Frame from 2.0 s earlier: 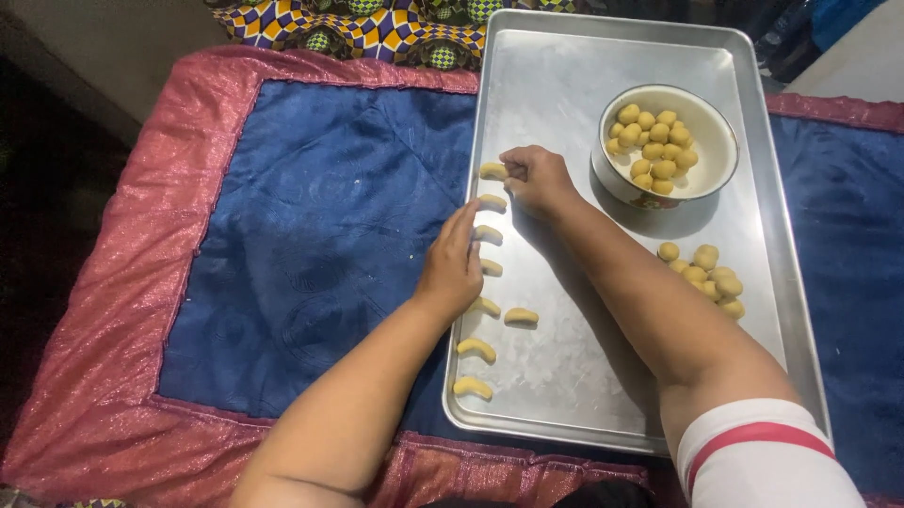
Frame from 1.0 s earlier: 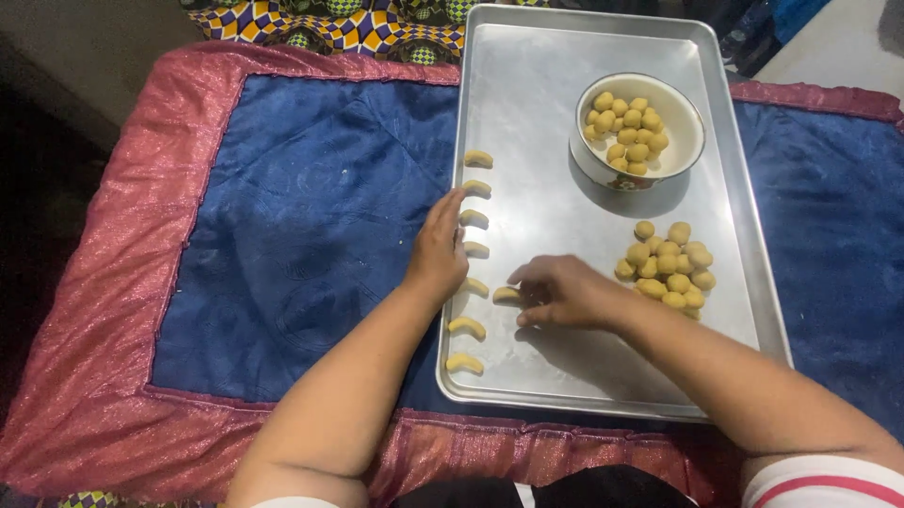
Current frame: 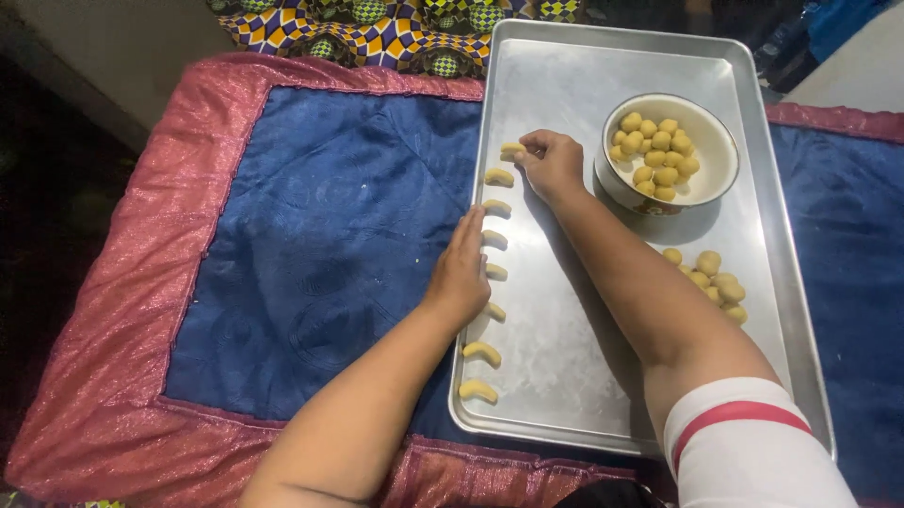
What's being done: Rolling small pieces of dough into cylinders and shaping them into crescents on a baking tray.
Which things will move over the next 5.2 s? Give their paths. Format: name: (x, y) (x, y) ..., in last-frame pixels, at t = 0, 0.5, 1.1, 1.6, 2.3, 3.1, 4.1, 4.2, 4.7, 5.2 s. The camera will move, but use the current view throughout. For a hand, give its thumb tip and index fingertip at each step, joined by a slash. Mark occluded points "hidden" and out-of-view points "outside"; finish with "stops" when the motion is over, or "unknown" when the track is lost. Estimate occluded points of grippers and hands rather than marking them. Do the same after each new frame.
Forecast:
left hand: (479, 261)/(480, 211) (482, 260)/(482, 211) (478, 260)/(478, 210) (476, 262)/(481, 212) (455, 283)/(450, 228) (585, 298)/(584, 289) (492, 278)/(588, 268) (516, 278)/(599, 283) (542, 266)/(591, 285) (483, 262)/(598, 264)
right hand: (520, 159)/(523, 146) (511, 158)/(514, 144) (533, 161)/(519, 150) (546, 194)/(534, 167) (639, 376)/(633, 338) (665, 371)/(671, 358) (529, 363)/(561, 269) (554, 321)/(593, 227) (509, 439)/(538, 299) (531, 309)/(578, 231)

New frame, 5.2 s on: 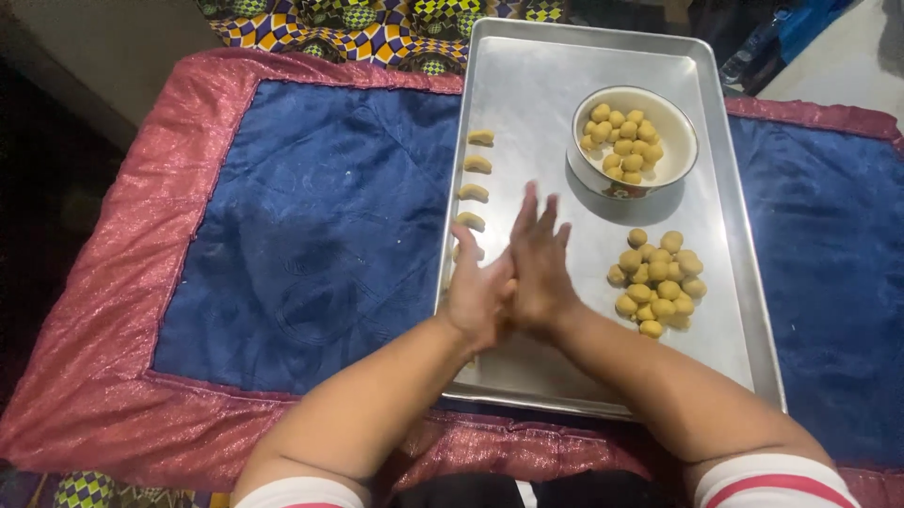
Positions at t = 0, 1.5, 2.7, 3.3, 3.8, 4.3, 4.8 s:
left hand: (441, 226)/(547, 229) (451, 232)/(523, 220) (463, 238)/(541, 223) (448, 231)/(521, 224) (480, 249)/(538, 214) (464, 248)/(545, 208) (459, 239)/(525, 217)
right hand: (489, 273)/(530, 199) (514, 270)/(549, 183) (505, 282)/(552, 189) (477, 387)/(502, 246) (510, 310)/(539, 193) (496, 334)/(524, 219) (484, 360)/(508, 240)

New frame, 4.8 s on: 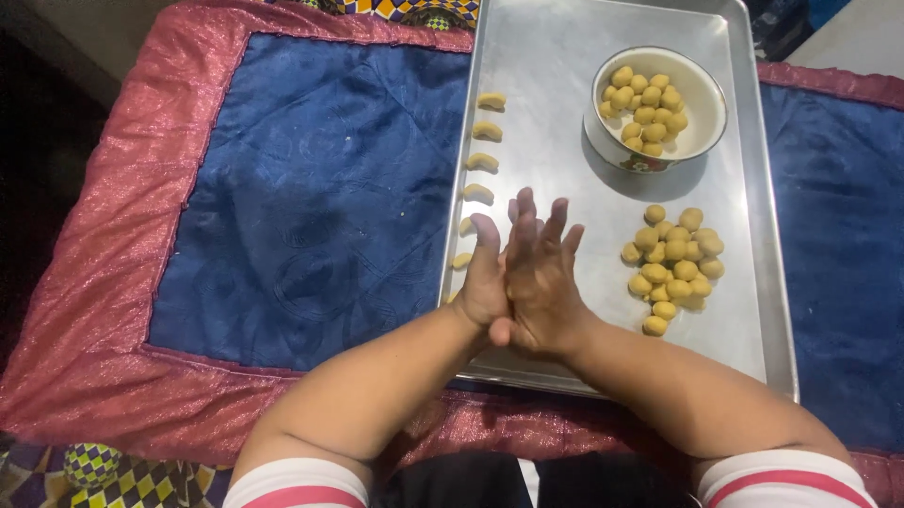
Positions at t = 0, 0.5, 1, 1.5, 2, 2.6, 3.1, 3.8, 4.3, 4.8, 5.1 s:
small yellow dough piece: (525, 280) (528, 277) (514, 295) (499, 313) (498, 315) (490, 300) (493, 332) (504, 328) (530, 299) (489, 340) (496, 340)
left hand: (469, 216)/(541, 193) (448, 209)/(532, 197) (528, 261)/(501, 209) (490, 275)/(476, 231) (487, 274)/(480, 240) (420, 293)/(450, 232) (476, 337)/(476, 294) (477, 332)/(477, 302) (476, 322)/(478, 283) (466, 337)/(469, 318) (460, 338)/(462, 328)
right hand: (493, 346)/(522, 219) (519, 302)/(528, 260) (515, 307)/(509, 307) (496, 314)/(495, 311) (485, 321)/(485, 311) (478, 316)/(498, 315) (510, 340)/(510, 333) (520, 332)/(515, 331) (516, 311)/(549, 313) (503, 351)/(493, 336) (511, 355)/(501, 328)

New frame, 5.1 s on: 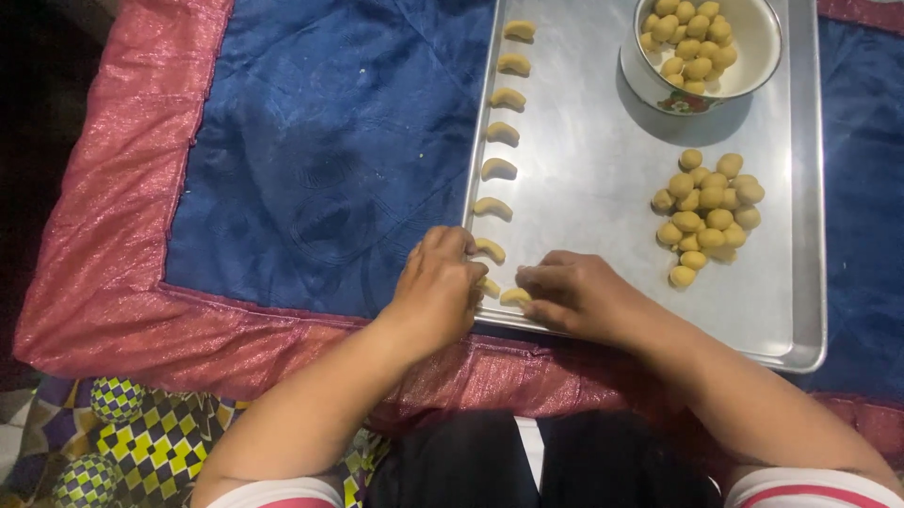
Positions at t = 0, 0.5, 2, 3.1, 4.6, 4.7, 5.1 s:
small yellow dough piece: (516, 296) (515, 294) (522, 292) (534, 306) stops
small yellow dough piece: hidden hidden hidden (639, 180) hidden (554, 223) (555, 224)
left hand: (477, 293)/(479, 283) (497, 303)/(495, 298) (474, 288)/(477, 265) (543, 118)/(574, 145) (512, 124)/(574, 146) (490, 129)/(604, 124) (496, 95)/(612, 109)
right hand: (530, 311)/(521, 284) (522, 312)/(519, 294) (524, 299)/(529, 254) (622, 197)/(648, 154) (506, 338)/(551, 183) (533, 211)/(589, 117) (535, 202)/(597, 120)

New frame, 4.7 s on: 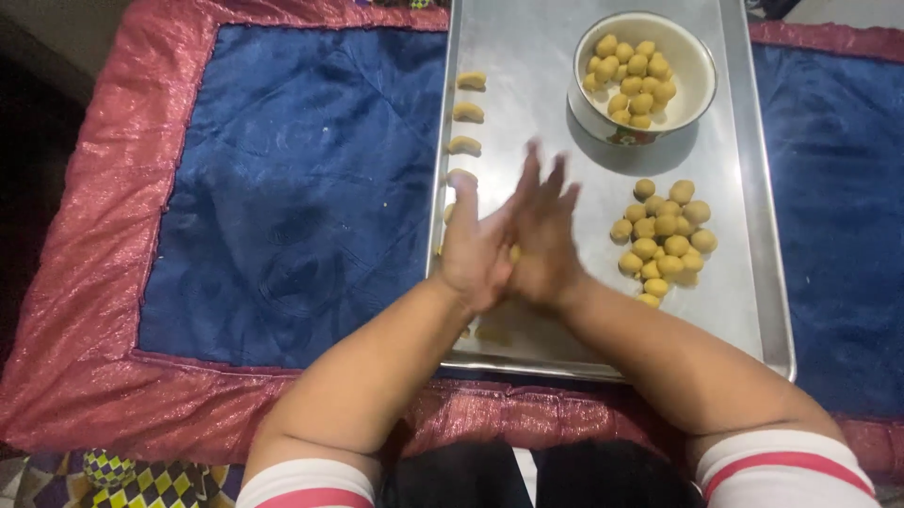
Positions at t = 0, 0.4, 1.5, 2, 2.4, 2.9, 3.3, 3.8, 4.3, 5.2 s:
small yellow dough piece: (514, 254) (514, 255) (516, 257) hidden hidden hidden (531, 264) hidden hidden hidden
left hand: (444, 172)/(548, 161) (443, 143)/(555, 148) (430, 175)/(528, 167) (462, 185)/(557, 183) (457, 192)/(538, 182) (469, 191)/(555, 185) (479, 177)/(559, 161) (470, 193)/(546, 183) (442, 179)/(543, 160) (458, 202)/(548, 172)
right hand: (498, 244)/(537, 156) (493, 236)/(542, 159) (487, 244)/(531, 169) (517, 247)/(565, 141) (533, 231)/(574, 129) (494, 304)/(544, 178) (518, 291)/(566, 159) (487, 360)/(522, 202) (496, 337)/(530, 194) (523, 261)/(573, 146)

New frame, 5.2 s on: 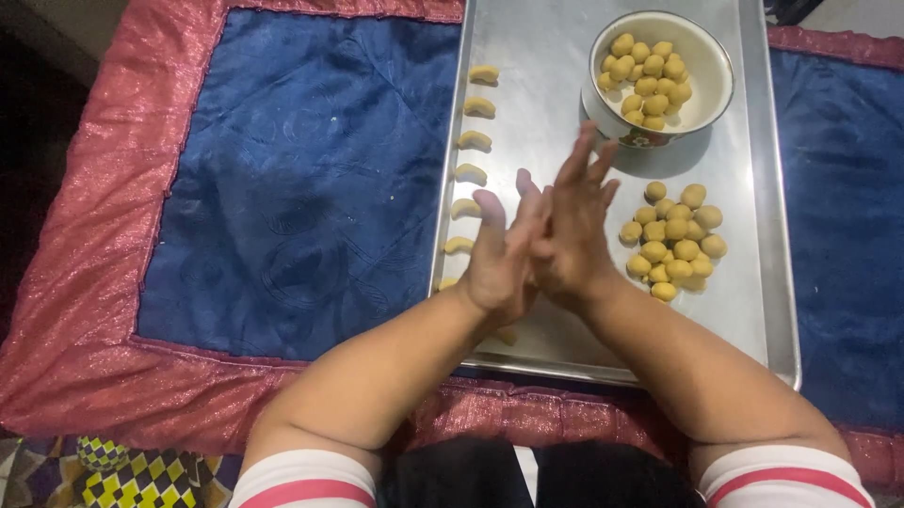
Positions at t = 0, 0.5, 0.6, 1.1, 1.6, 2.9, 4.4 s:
small yellow dough piece: hidden hidden hidden (533, 253) (510, 227) (515, 213) (500, 226)
left hand: (463, 195)/(556, 166) (481, 209)/(566, 164) (461, 200)/(558, 181) (470, 203)/(564, 177) (432, 168)/(513, 152) (478, 135)/(480, 104) (429, 237)/(425, 210)
right hand: (529, 257)/(582, 139) (513, 308)/(563, 169) (494, 368)/(528, 216) (530, 274)/(576, 139) (508, 242)/(511, 221) (522, 217)/(518, 194) (507, 239)/(506, 214)

